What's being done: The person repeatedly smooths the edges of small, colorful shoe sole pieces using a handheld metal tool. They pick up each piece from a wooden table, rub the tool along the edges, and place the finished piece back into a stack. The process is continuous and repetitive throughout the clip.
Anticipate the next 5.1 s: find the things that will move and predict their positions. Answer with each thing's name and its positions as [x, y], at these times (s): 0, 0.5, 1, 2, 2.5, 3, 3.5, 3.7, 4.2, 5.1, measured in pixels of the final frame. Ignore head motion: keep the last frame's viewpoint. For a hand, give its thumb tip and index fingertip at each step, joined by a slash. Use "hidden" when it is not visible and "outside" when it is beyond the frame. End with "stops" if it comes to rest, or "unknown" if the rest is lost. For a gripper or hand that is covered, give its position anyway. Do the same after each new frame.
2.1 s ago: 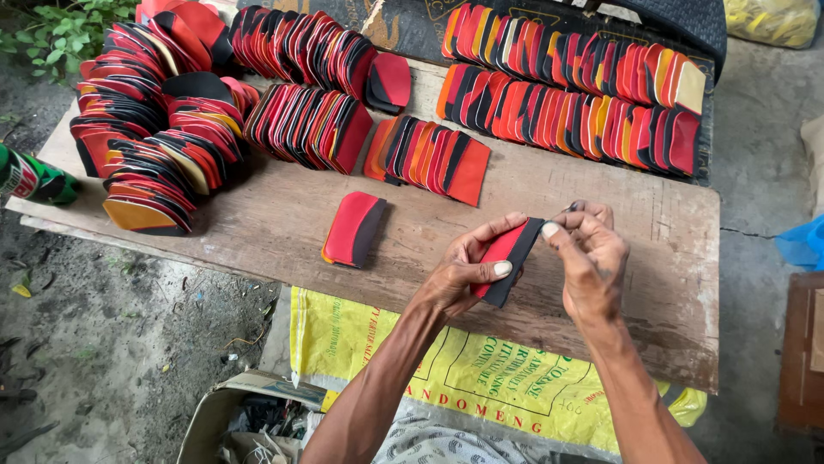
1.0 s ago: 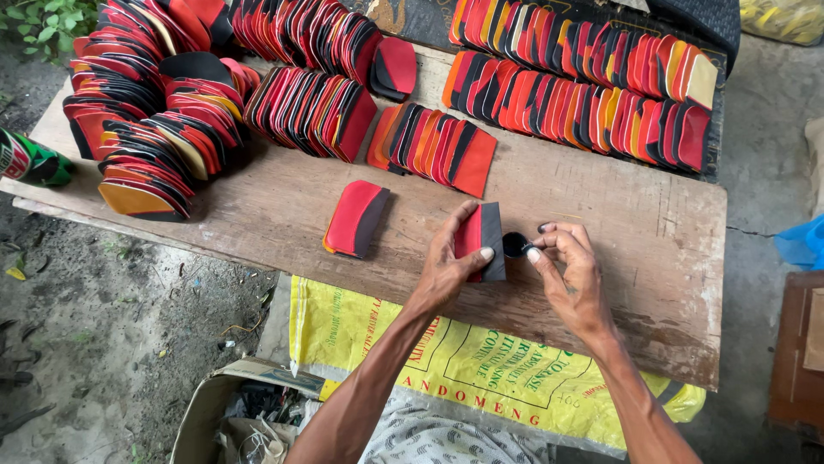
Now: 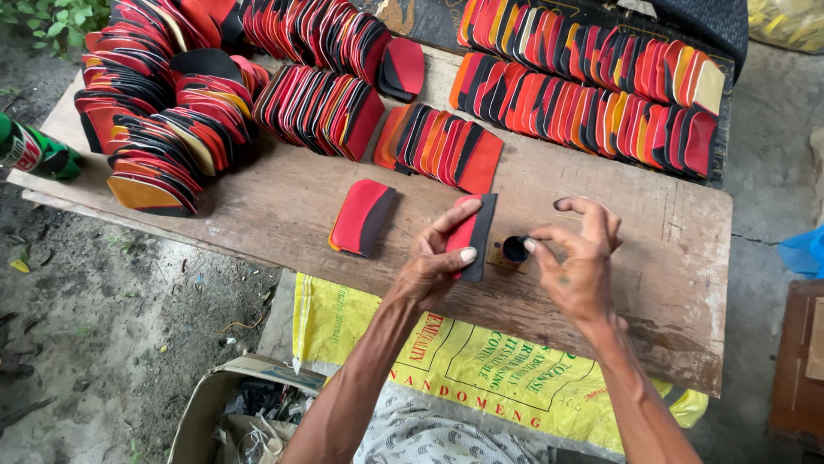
red piece with black band: [471, 236] [515, 243] [518, 251] [517, 230] [514, 220] [512, 217] [517, 221] [518, 222] [522, 225] [528, 245]
small black edge tool: [525, 241] [538, 237] [561, 225] [531, 247] [527, 253] [527, 254] [532, 247] [535, 244] [541, 238] [571, 209]
left hand: [473, 257]/[477, 206] [513, 265]/[524, 209] [512, 274]/[527, 218] [511, 263]/[524, 196] [512, 254]/[518, 187] [512, 254]/[516, 185] [517, 255]/[520, 187] [517, 258]/[520, 189] [518, 261]/[525, 189] [518, 287]/[540, 208]
right hand: [530, 249]/[534, 241] [543, 246]/[543, 241] [565, 232]/[569, 227] [533, 255]/[532, 250] [530, 262]/[529, 257] [531, 261]/[531, 257] [535, 256]/[535, 253] [538, 252]/[539, 246] [544, 248]/[546, 240] [575, 217]/[577, 213]

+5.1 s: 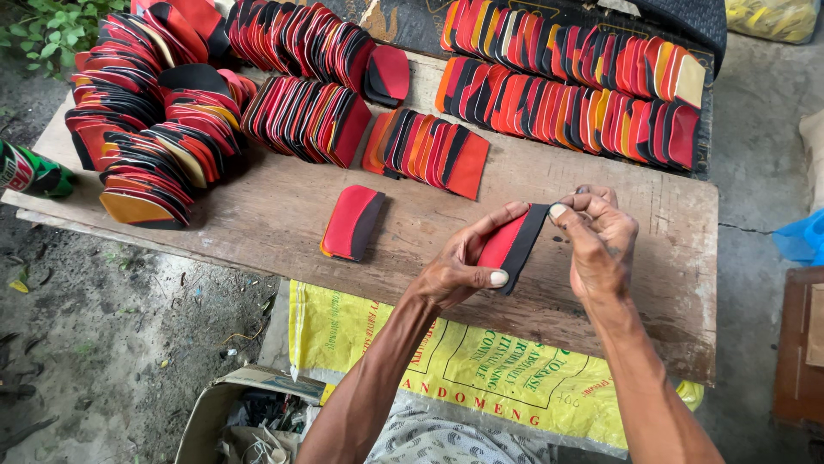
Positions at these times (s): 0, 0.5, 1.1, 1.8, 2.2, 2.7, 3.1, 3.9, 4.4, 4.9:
red piece with black band: [511, 245] [501, 223] [487, 167] [469, 166] stops
red piece with brown band: [353, 223] [353, 223] [353, 223] [366, 216] [365, 218] [463, 236] [493, 236] [500, 243] [506, 252] [507, 253]
small black edge tool: [554, 208] [521, 244] [539, 245] [503, 247] [501, 251] [515, 238] [517, 242] [525, 238] [541, 220] [547, 213]
left hand: [502, 287]/[523, 207] [501, 262]/[504, 187] [476, 170]/[489, 137] [357, 241]/[366, 185] [353, 239]/[368, 195] [472, 248]/[472, 201] [498, 255]/[504, 198] [504, 263]/[513, 207] [505, 270]/[517, 213] [507, 274]/[519, 216]
right hand: [559, 215]/[560, 211] [526, 251]/[525, 248] [543, 253]/[545, 247] [507, 256]/[504, 249] [507, 261]/[506, 248] [522, 250]/[526, 239] [523, 250]/[523, 243] [530, 248]/[532, 240] [546, 227]/[546, 222] [551, 220]/[552, 217]

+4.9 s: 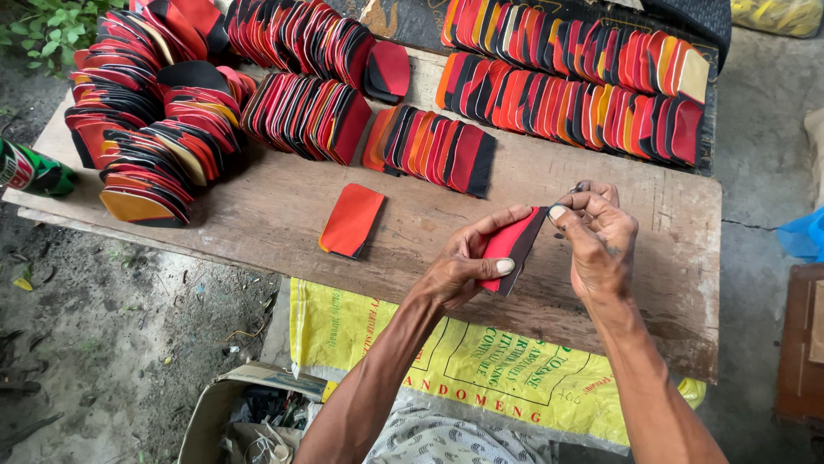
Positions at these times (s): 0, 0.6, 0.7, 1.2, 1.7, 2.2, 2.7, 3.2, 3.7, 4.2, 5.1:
red piece with brown band: [512, 249] [513, 250] [514, 252] [510, 229] [510, 225] [506, 218] [503, 213] [507, 219] [510, 218] [513, 224] [479, 154]
small black edge tool: [552, 209] [553, 212] [560, 203] [527, 244] [526, 239] [522, 246] [521, 245] [527, 226] [523, 244] [534, 226] [540, 239]
left hand: [512, 270]/[524, 212] [511, 270]/[524, 211] [511, 271]/[524, 211] [507, 257]/[519, 191] [505, 263]/[515, 187] [503, 256]/[511, 180] [502, 248]/[508, 175] [505, 255]/[514, 179] [503, 257]/[516, 181] [504, 265]/[522, 188] [471, 170]/[481, 124]
right hand: [557, 216]/[558, 212] [557, 219]/[558, 217] [565, 209]/[569, 205] [532, 253]/[530, 245] [531, 247]/[530, 242] [526, 253]/[526, 246] [527, 252]/[529, 249] [533, 233]/[533, 229] [529, 251]/[530, 244] [541, 231]/[541, 229] [543, 241]/[546, 235]

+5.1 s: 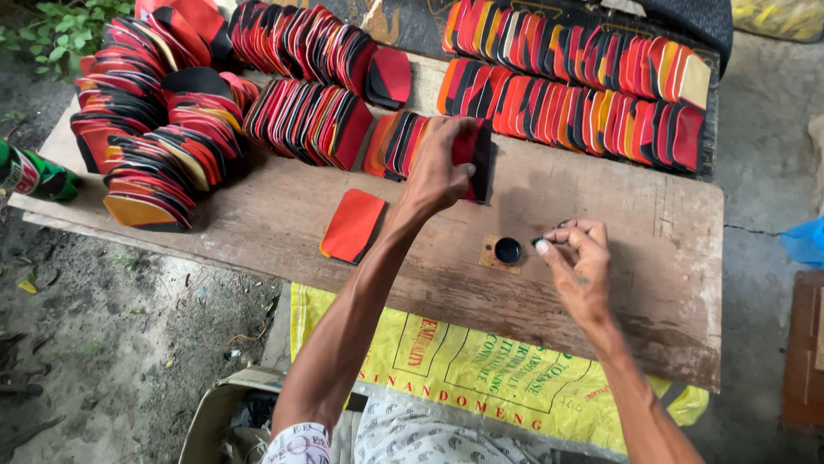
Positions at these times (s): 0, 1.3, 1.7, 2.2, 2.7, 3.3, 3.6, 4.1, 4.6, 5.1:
orange-red piece: [353, 227] [387, 223] [433, 242] [488, 234] [490, 237] [494, 244] [492, 242] [497, 251] stops
small black edge tool: [537, 241] [505, 248] [513, 234] [517, 244] [513, 252] [521, 238] [517, 245] [534, 225] [544, 213] [544, 217]
left hand: [466, 173]/[475, 127] [376, 241]/[383, 197] [440, 231]/[436, 211] [497, 254]/[499, 198] [499, 257]/[503, 200] [500, 266]/[508, 208] [500, 263]/[507, 205] [502, 271]/[511, 213] [502, 276]/[514, 216] [503, 277]/[518, 220]
right hand: [540, 243]/[543, 237] [508, 255]/[509, 247] [518, 242]/[519, 232] [522, 253]/[523, 245] [519, 260]/[517, 255] [525, 245]/[526, 239] [523, 251]/[522, 245] [538, 230]/[538, 229] [547, 219]/[551, 216] [549, 225]/[551, 222]

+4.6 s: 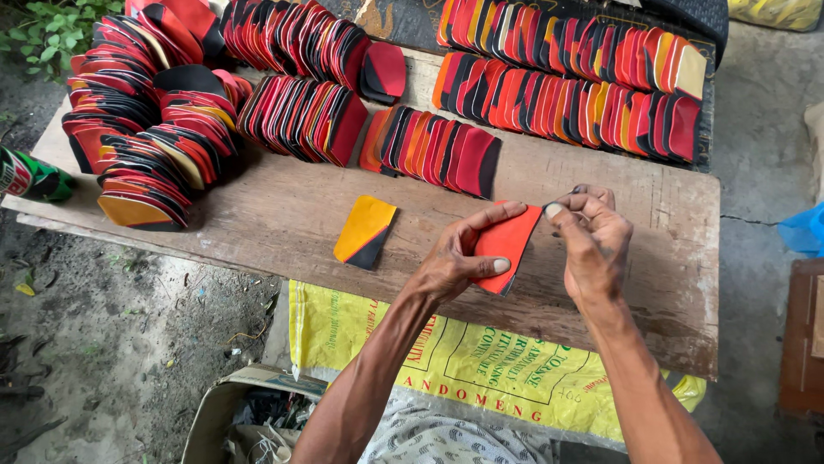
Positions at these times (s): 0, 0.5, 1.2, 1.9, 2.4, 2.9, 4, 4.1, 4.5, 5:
orange-red piece: [506, 245] [507, 247] [508, 247] [505, 248] [508, 238] [497, 225] [494, 217] [494, 219] [497, 219] [488, 211]
small black edge tool: [548, 208] [549, 211] [553, 215] [555, 203] [545, 207] [545, 213] [514, 240] [516, 239] [517, 239] [513, 249]
left hand: [507, 270]/[519, 210] [509, 271]/[523, 214] [511, 274]/[524, 216] [505, 273]/[521, 213] [512, 271]/[524, 203] [505, 254]/[510, 192] [499, 258]/[503, 183] [501, 257]/[504, 184] [501, 257]/[506, 184] [494, 245]/[501, 175]
right hand: [552, 213]/[556, 211] [554, 219]/[556, 216] [557, 219]/[559, 217] [564, 208]/[567, 204] [554, 211]/[556, 209] [551, 221]/[555, 215] [524, 247]/[523, 244] [527, 245]/[524, 241] [526, 246]/[523, 244] [520, 260]/[520, 257]

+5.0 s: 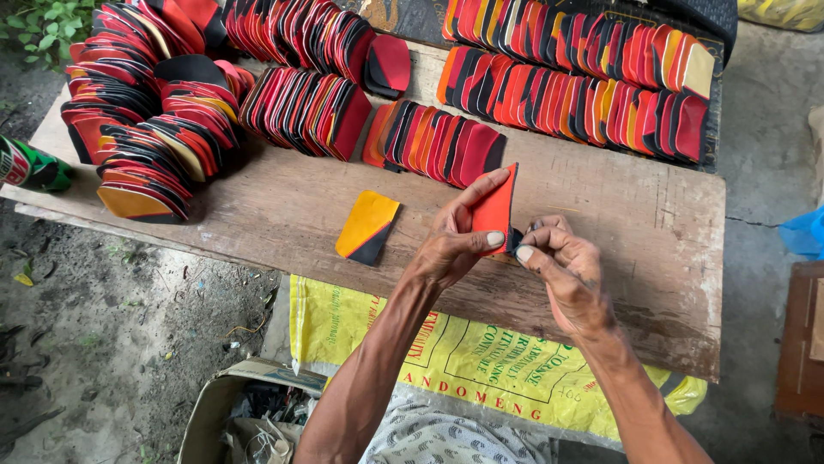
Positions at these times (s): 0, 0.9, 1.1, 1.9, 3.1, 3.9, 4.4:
orange-red piece: [493, 209] [506, 225] [510, 237] [488, 192] [487, 165] stops
yellow and black piece: [368, 227] [368, 227] [368, 227] [368, 227] hidden [376, 232] [455, 248]
small black edge tool: [518, 247] [529, 231] [544, 213] [540, 221] [538, 235] [507, 244] [518, 238]
left hand: [499, 243]/[506, 173] [511, 269]/[519, 190] [516, 281]/[528, 199] [494, 231]/[499, 162] [417, 213]/[419, 171] [377, 222]/[370, 191] [468, 258]/[472, 209]
right hand: [524, 259]/[524, 256] [534, 239]/[533, 236] [548, 220]/[550, 217] [544, 226]/[547, 218] [542, 240]/[544, 232] [511, 249]/[505, 244] [523, 243]/[527, 236]

